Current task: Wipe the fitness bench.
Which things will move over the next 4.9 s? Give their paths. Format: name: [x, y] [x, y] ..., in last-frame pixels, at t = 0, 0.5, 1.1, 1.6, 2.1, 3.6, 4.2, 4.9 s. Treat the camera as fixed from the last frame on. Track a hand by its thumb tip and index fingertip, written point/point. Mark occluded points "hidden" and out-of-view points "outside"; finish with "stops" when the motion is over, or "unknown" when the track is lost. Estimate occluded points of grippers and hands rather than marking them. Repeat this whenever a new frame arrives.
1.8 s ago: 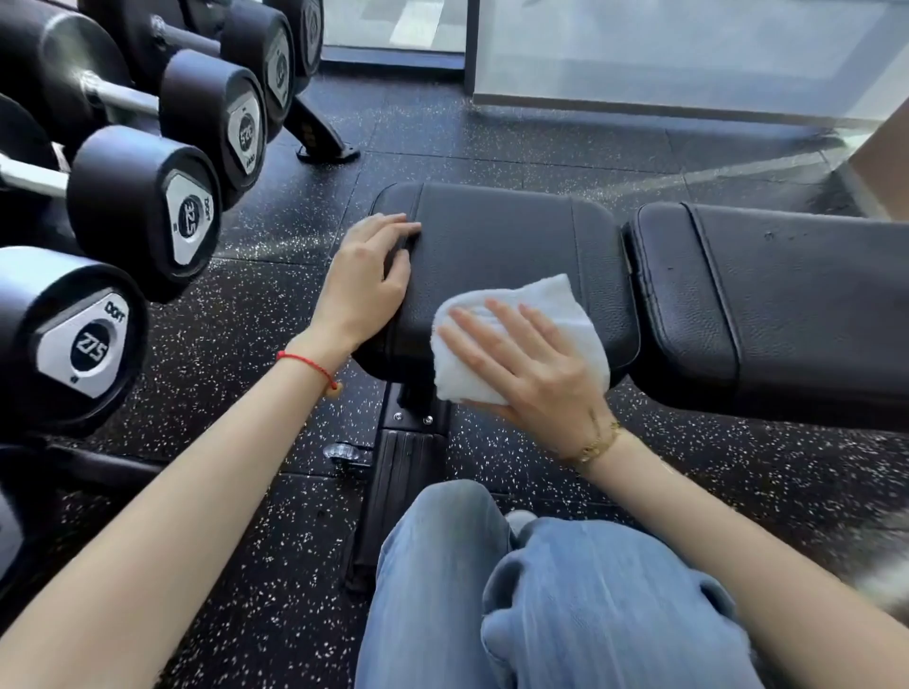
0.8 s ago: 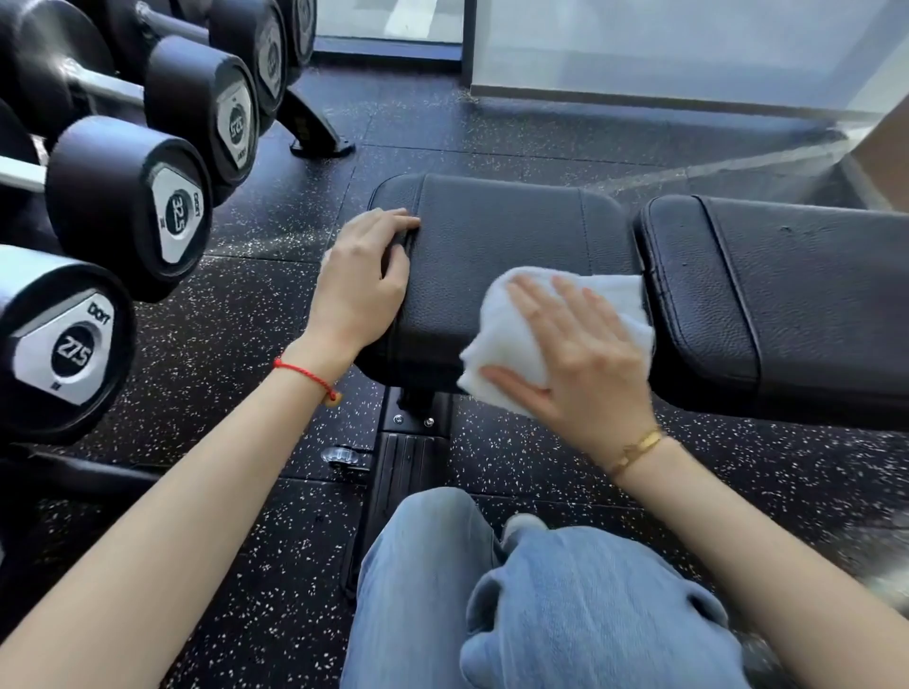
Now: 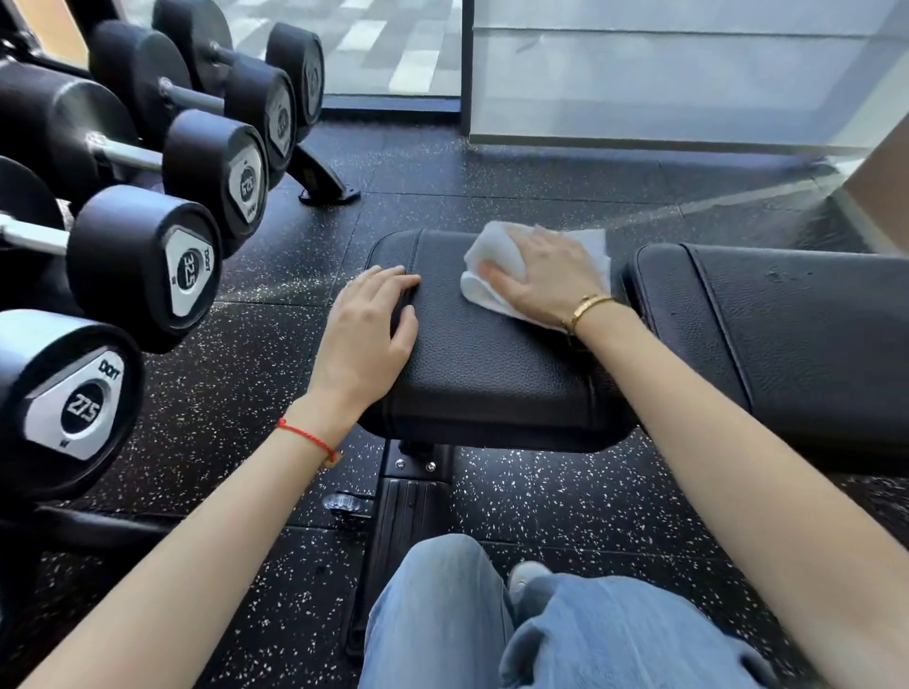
white cleaning cloth: [531, 274] [662, 339] [749, 356] [793, 351] [819, 356] [830, 422] [896, 412] [859, 303]
left hand: [409, 307]/[411, 281] [540, 326]/[534, 295] [569, 328]/[554, 290] [623, 327]/[597, 287] [631, 330]/[603, 292] [621, 336]/[598, 303] [666, 346]/[647, 314] [722, 330]/[690, 293]
right hand: [480, 263]/[501, 225] [626, 332]/[656, 297] [711, 338]/[740, 295] [759, 346]/[762, 296] [796, 372]/[759, 309] [808, 408]/[795, 385] [834, 443]/[847, 360] [828, 293]/[824, 263]

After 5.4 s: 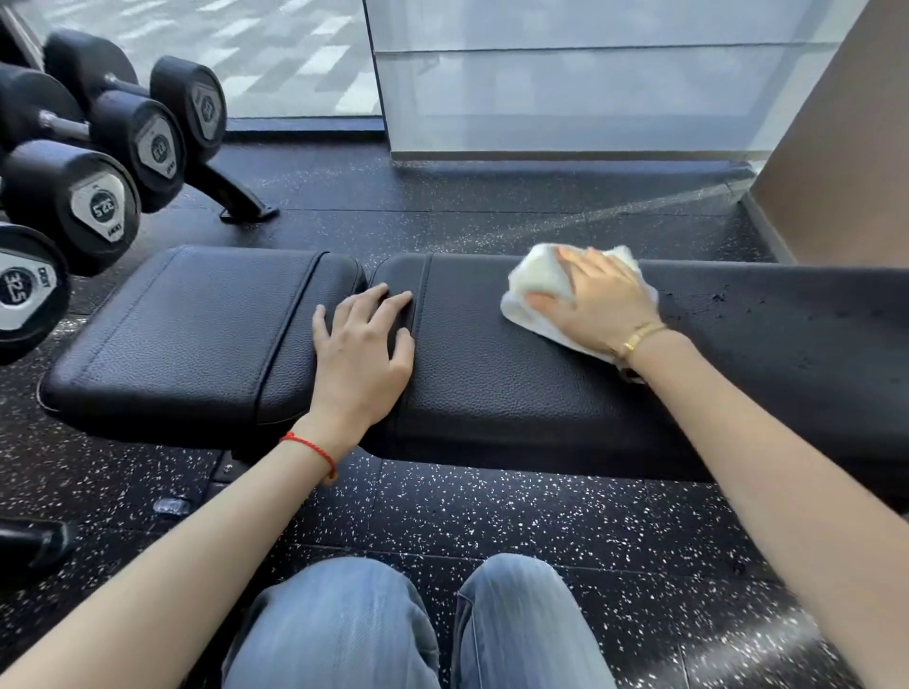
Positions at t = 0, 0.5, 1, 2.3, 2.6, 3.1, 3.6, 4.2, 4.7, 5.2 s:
white cleaning cloth: [575, 298] [609, 334] [663, 348] [487, 424] [636, 442] [620, 414] [599, 391] [722, 414] [788, 404] [738, 349]
left hand: [403, 331]/[405, 295] [403, 331]/[406, 296] [402, 333]/[404, 297] [394, 335]/[398, 300] [396, 332]/[399, 297] [394, 331]/[398, 298] [397, 335]/[401, 303] [569, 339]/[573, 299] [614, 337]/[597, 299] [619, 340]/[600, 305]
right hand: [522, 291]/[548, 262] [563, 332]/[585, 280] [615, 336]/[647, 286] [475, 412]/[446, 388] [628, 430]/[587, 400] [561, 426]/[602, 350] [552, 404]/[565, 340] [666, 398]/[698, 342] [743, 408]/[730, 340] [721, 359]/[686, 312]

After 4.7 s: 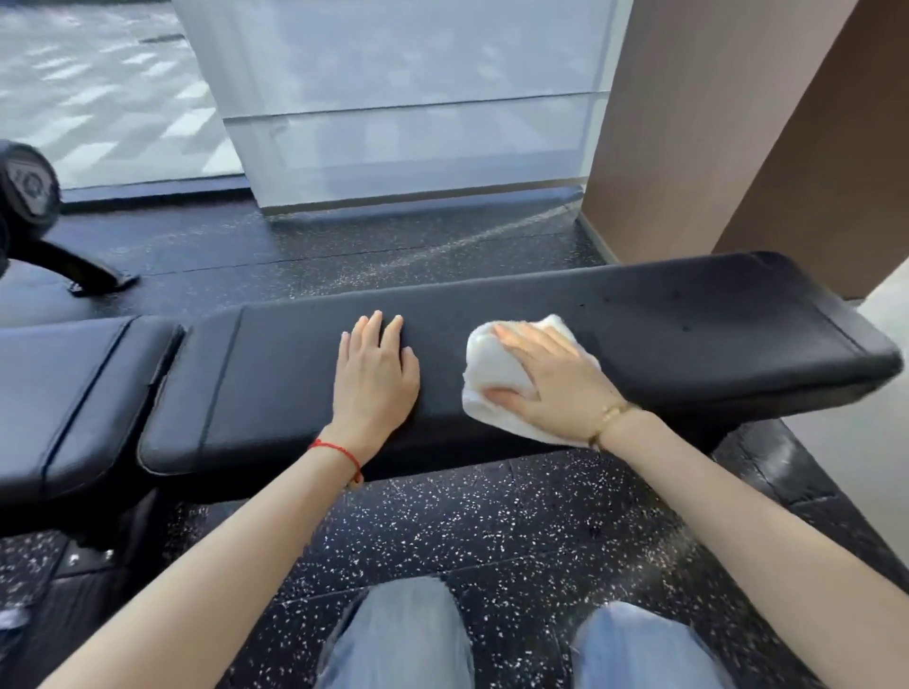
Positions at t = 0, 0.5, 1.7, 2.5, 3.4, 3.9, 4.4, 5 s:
white cleaning cloth: [528, 378] [500, 340] [541, 402] [529, 367] [662, 335] [683, 293] [647, 399] [662, 400]
left hand: [404, 346]/[391, 316] [404, 348]/[395, 320] [391, 352]/[374, 333] [391, 352]/[375, 333] [507, 347]/[493, 321] [551, 343]/[532, 321] stops
right hand: [485, 387]/[492, 334] [468, 351]/[467, 316] [524, 397]/[501, 372] [497, 381]/[495, 329] [622, 332]/[625, 312] [635, 281]/[660, 299] [614, 404]/[610, 373] [615, 410]/[630, 357]

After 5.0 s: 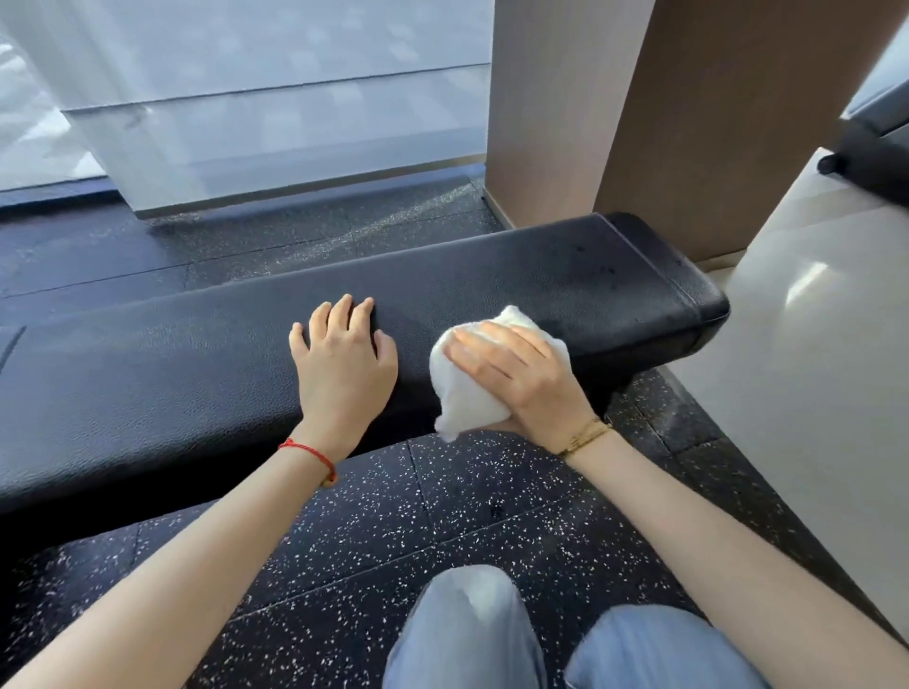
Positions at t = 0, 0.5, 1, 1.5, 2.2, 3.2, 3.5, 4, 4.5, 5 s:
white cleaning cloth: [494, 372] [539, 357] [604, 327] [580, 296] [644, 264] [647, 327] [600, 340] [610, 350] [619, 338] [600, 350]
left hand: [377, 334]/[363, 304] [378, 334]/[364, 310] [451, 307]/[422, 289] [455, 304]/[428, 285] [470, 303]/[451, 282] [469, 304]/[450, 284] [468, 305]/[453, 285] [468, 311]/[451, 291] [468, 302]/[451, 280] [467, 305]/[451, 284]
right hand: [449, 390]/[459, 332] [489, 389]/[507, 322] [570, 322]/[573, 299] [549, 294]/[527, 279] [612, 252]/[607, 226] [604, 367]/[604, 306] [555, 372]/[551, 312] [572, 380]/[571, 331] [569, 372]/[575, 309] [559, 383]/[558, 328]

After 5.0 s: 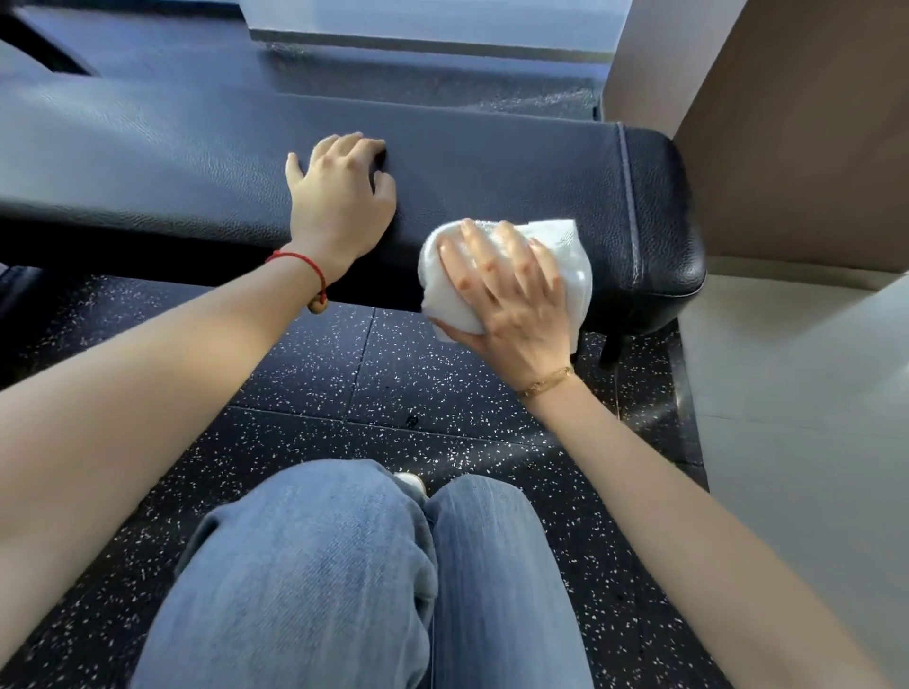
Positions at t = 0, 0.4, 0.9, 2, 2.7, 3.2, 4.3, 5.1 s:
white cleaning cloth: [504, 281] [631, 280] [633, 287] [660, 262] [671, 275] [709, 86] hidden hidden
left hand: [374, 174]/[379, 149] [380, 176]/[383, 146] [542, 190]/[549, 152] [609, 205]/[606, 167] [598, 202]/[592, 163] outside unknown
right hand: [439, 298]/[461, 236] [594, 242]/[637, 215] [627, 246]/[680, 228] [666, 215]/[676, 196] [665, 225]/[687, 208] [662, 57]/[709, 10] unknown

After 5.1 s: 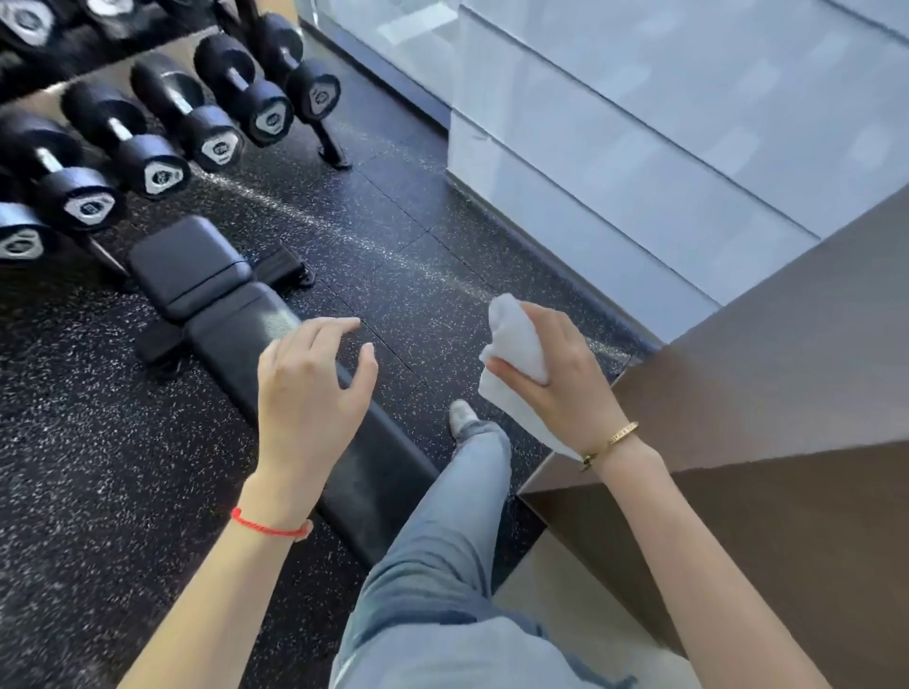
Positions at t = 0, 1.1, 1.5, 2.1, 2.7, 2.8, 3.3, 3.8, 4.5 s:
white cleaning cloth: [523, 367] [302, 179] [318, 280] [375, 406] [390, 432] [384, 423] [389, 427] [389, 433] [401, 441]
left hand: [363, 346]/[355, 323] [246, 258]/[225, 267] [356, 366]/[343, 376] [420, 461]/[406, 474] [436, 512]/[420, 521] stops
right hand: [491, 359]/[512, 307] [309, 197]/[262, 199] [339, 294]/[299, 310] [401, 414]/[374, 434] [404, 448]/[406, 456] [392, 443]/[396, 448] [394, 446]/[404, 450] [387, 447]/[410, 452] [420, 459]/[407, 464]

